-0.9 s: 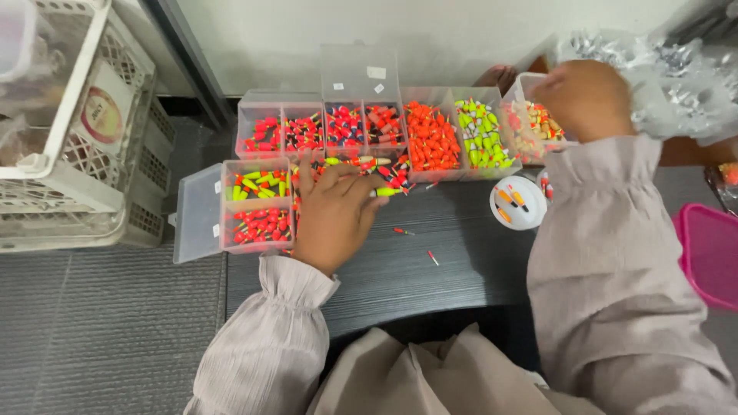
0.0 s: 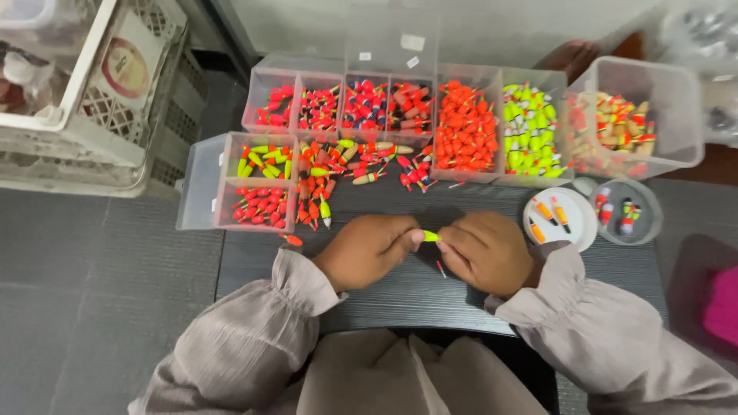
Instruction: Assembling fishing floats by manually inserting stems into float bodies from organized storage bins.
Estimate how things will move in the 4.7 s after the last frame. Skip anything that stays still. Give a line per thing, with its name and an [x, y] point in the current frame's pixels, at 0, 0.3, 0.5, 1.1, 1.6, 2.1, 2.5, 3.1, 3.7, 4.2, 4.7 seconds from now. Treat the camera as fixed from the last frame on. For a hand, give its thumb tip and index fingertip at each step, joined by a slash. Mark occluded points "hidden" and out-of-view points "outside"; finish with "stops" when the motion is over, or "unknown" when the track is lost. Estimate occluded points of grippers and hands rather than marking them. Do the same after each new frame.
neon yellow float with white tip: [429, 236] [427, 230] [422, 225] [426, 225] [424, 226] [474, 179] hidden hidden hidden hidden hidden
tan float with yellow and red bands: [366, 179] [366, 179] [366, 179] [366, 179] [366, 179] [373, 182] [372, 186] [410, 217] stops
left hand: [421, 231]/[421, 244] [424, 235]/[426, 224] [422, 233]/[423, 215] [419, 226]/[424, 216] [417, 233]/[421, 219] [384, 202]/[382, 175] [363, 187]/[364, 183] [421, 223]/[413, 210] [420, 226]/[418, 213] stops
right hand: [442, 245]/[436, 233] [441, 238]/[436, 230] [436, 233]/[431, 223] [437, 230]/[431, 224] [439, 231]/[433, 223] [488, 196]/[487, 197] [487, 182]/[498, 164] [433, 226]/[430, 215] stops

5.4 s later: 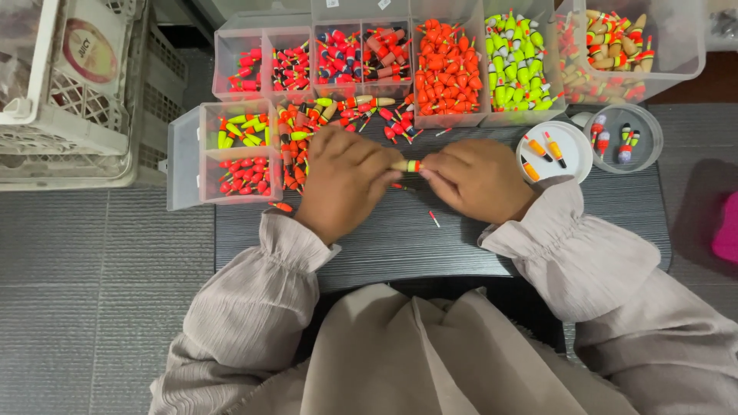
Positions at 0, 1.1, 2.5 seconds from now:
left hand: [397, 169]/[394, 153] [389, 157]/[389, 156] [402, 177]/[400, 182]
right hand: [430, 165]/[428, 159] [428, 170]/[432, 137] [416, 184]/[424, 173]

